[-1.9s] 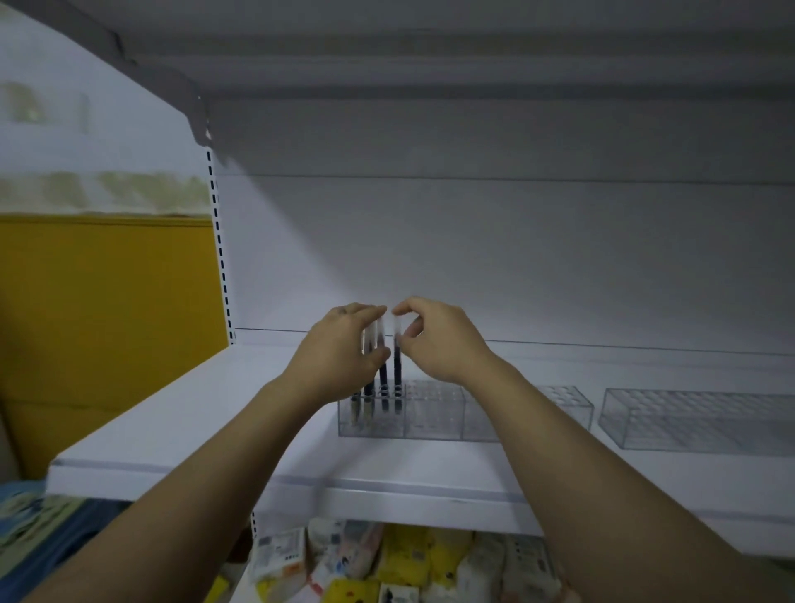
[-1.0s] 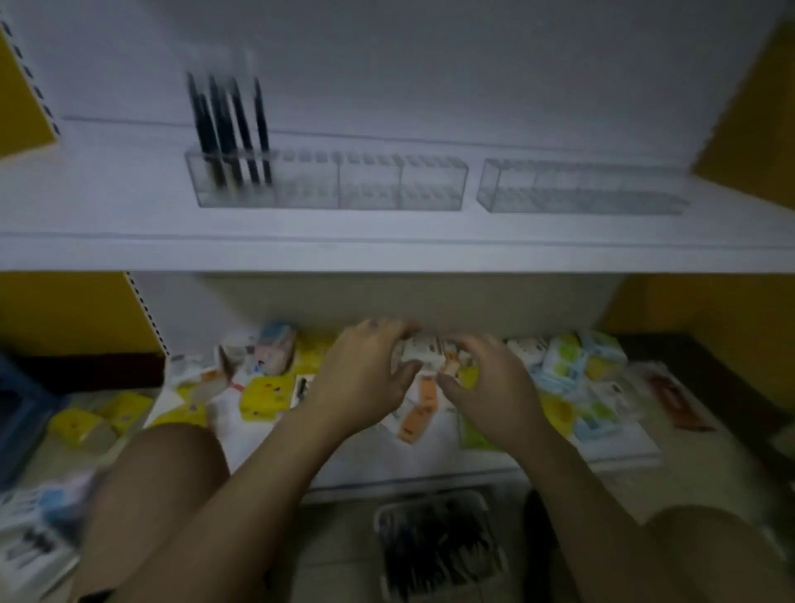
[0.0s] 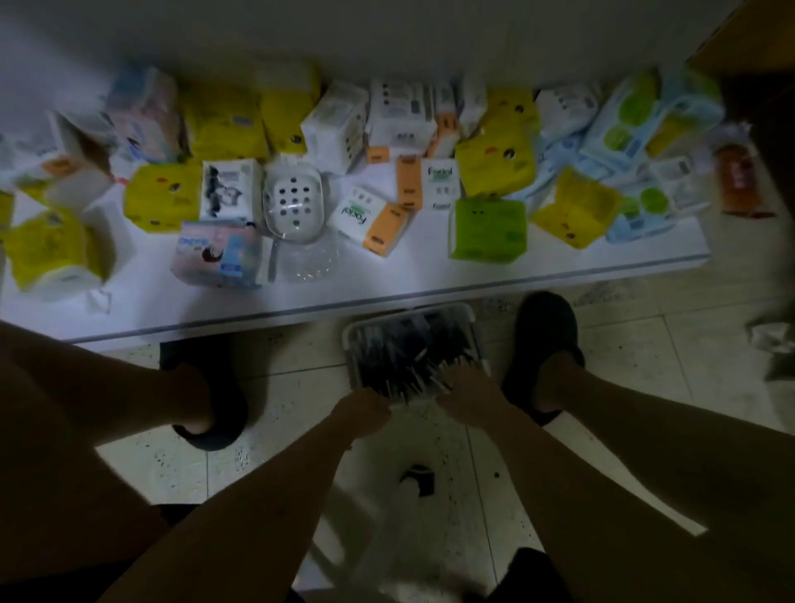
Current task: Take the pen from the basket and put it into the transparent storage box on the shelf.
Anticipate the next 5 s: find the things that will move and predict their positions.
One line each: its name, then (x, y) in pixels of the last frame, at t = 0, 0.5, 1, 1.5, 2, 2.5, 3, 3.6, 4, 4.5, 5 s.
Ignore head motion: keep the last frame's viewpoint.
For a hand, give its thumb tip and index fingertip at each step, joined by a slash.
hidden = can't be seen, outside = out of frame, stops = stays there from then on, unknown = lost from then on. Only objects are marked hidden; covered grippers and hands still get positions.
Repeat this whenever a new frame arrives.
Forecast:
black pen with translucent cap: hidden hidden (360, 370) (360, 317) (319, 179) hidden hidden hidden hidden hidden hidden
black pen with translucent cap: hidden hidden hidden (417, 323) (389, 234) hidden hidden hidden hidden hidden hidden
left hand: (385, 408)/(379, 408) (384, 388)/(379, 392) (357, 392)/(354, 374) (345, 341)/(350, 351) (295, 151)/(334, 180) unknown
right hand: (443, 385)/(442, 374) (410, 393)/(407, 377) (420, 363)/(432, 373) (420, 359)/(413, 365) (364, 235)/(358, 225) unknown

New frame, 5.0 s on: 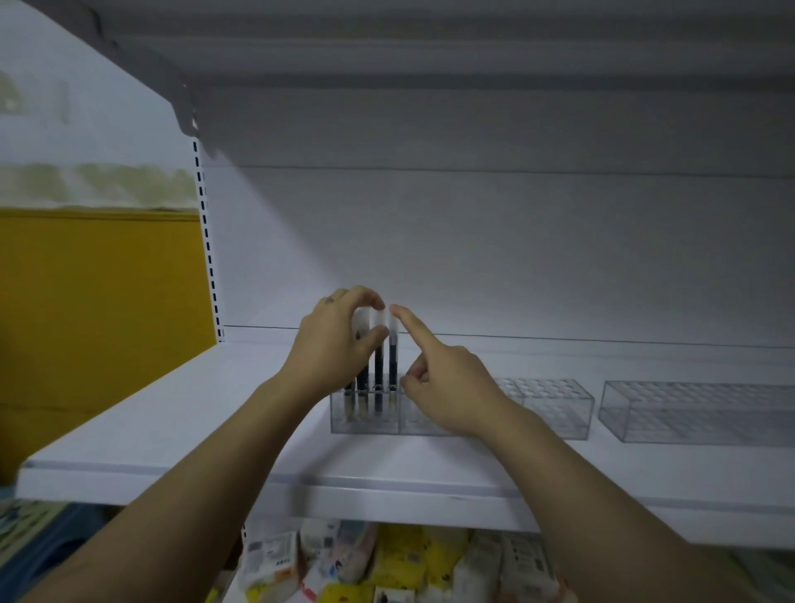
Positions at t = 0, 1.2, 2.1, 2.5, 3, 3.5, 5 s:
black pen with translucent cap: hidden hidden hidden hidden hidden outside (387, 390)
black pen with translucent cap: hidden hidden hidden hidden hidden outside (430, 388)
left hand: (386, 325)/(381, 304) outside outside outside outside outside (405, 342)/(399, 303)
right hand: (406, 374)/(391, 299) outside outside outside outside outside (423, 360)/(434, 296)

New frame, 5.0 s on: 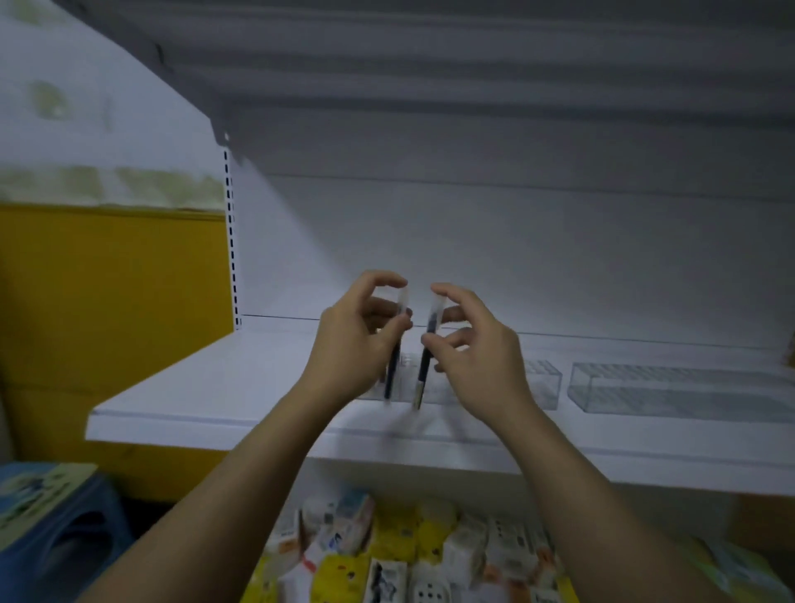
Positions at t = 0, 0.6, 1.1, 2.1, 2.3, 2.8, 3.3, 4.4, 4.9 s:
black pen with translucent cap: (395, 349) (387, 328) (386, 342) hidden hidden hidden hidden hidden hidden
black pen with translucent cap: (427, 351) (404, 324) (398, 341) hidden hidden hidden hidden hidden hidden
left hand: (410, 313)/(406, 284) (401, 296)/(397, 275) (388, 310)/(389, 296) outside outside outside outside outside outside
right hand: (423, 329)/(432, 280) (402, 295)/(416, 263) (399, 353)/(401, 287) outside outside outside outside outside outside

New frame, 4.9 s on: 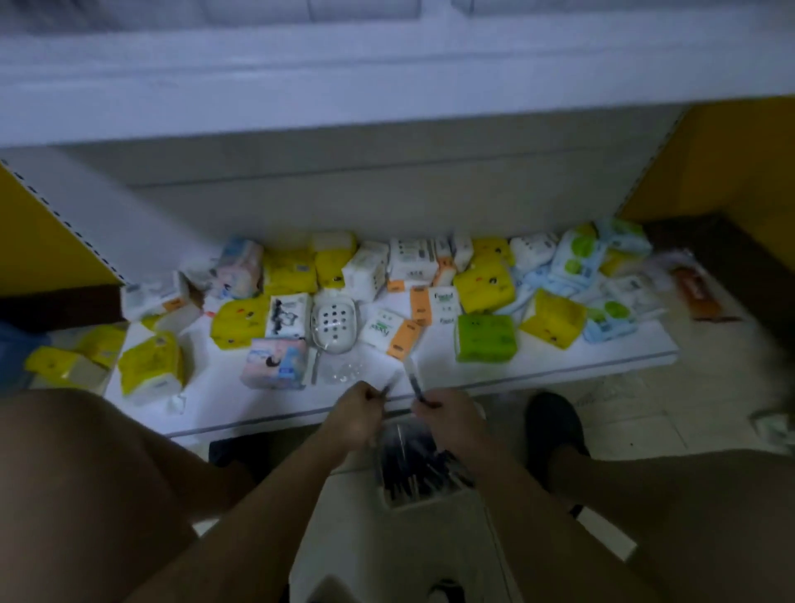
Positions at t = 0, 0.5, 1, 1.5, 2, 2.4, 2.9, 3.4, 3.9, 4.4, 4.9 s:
black pen with translucent cap: (385, 390) (344, 253) (121, 70) outside outside outside outside outside stops
black pen with translucent cap: (416, 388) (383, 256) (212, 39) outside outside outside outside outside stops
left hand: (383, 393)/(387, 405) (343, 239)/(345, 256) outside unknown
right hand: (412, 402)/(421, 424) (342, 259)/(337, 243) outside unknown

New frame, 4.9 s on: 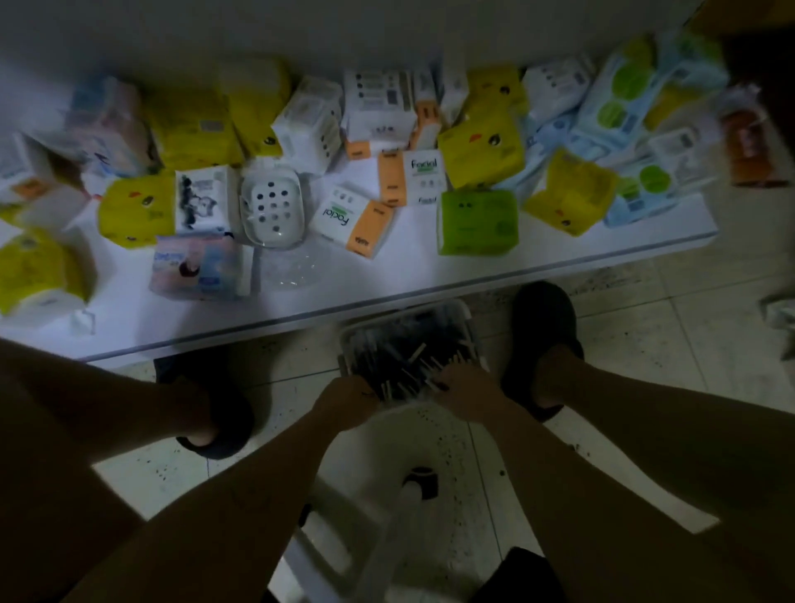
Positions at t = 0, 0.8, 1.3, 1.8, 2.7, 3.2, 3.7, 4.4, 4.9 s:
left hand: (370, 396)/(362, 408) (379, 413)/(365, 417) (348, 394)/(336, 400) (283, 359)/(303, 362) unknown
right hand: (432, 390)/(436, 396) (437, 404)/(434, 393) (417, 379)/(429, 382) (425, 335)/(410, 343) unknown

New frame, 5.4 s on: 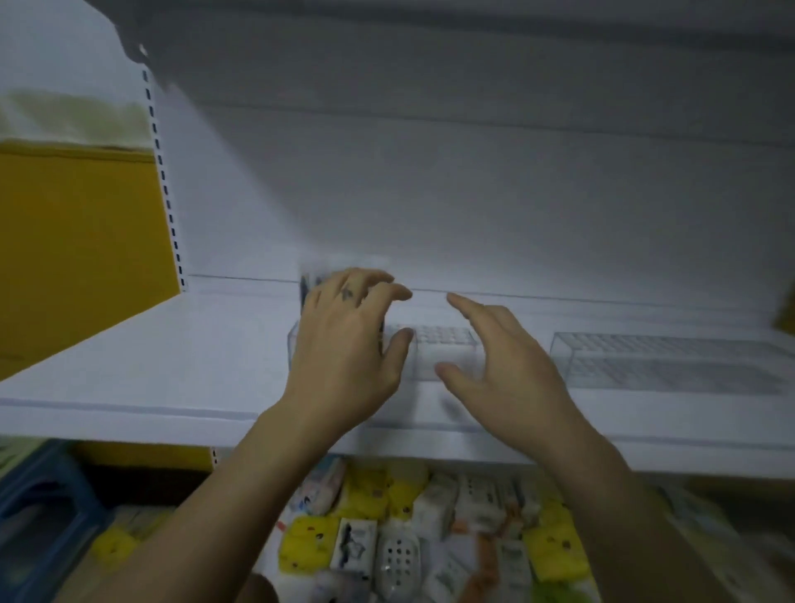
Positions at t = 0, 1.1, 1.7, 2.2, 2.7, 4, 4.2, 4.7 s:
black pen with translucent cap: hidden hidden hidden hidden outside (467, 544) (444, 469) (383, 332)
black pen with translucent cap: hidden hidden hidden hidden hidden (508, 520) (497, 469) (455, 348)
left hand: (409, 330)/(404, 294) outside outside outside outside (476, 503)/(479, 495) (449, 438)/(456, 405) (390, 282)/(392, 255)
right hand: (436, 355)/(448, 281) outside outside outside outside (503, 520)/(486, 545) (496, 449)/(471, 446) (449, 288)/(426, 286)

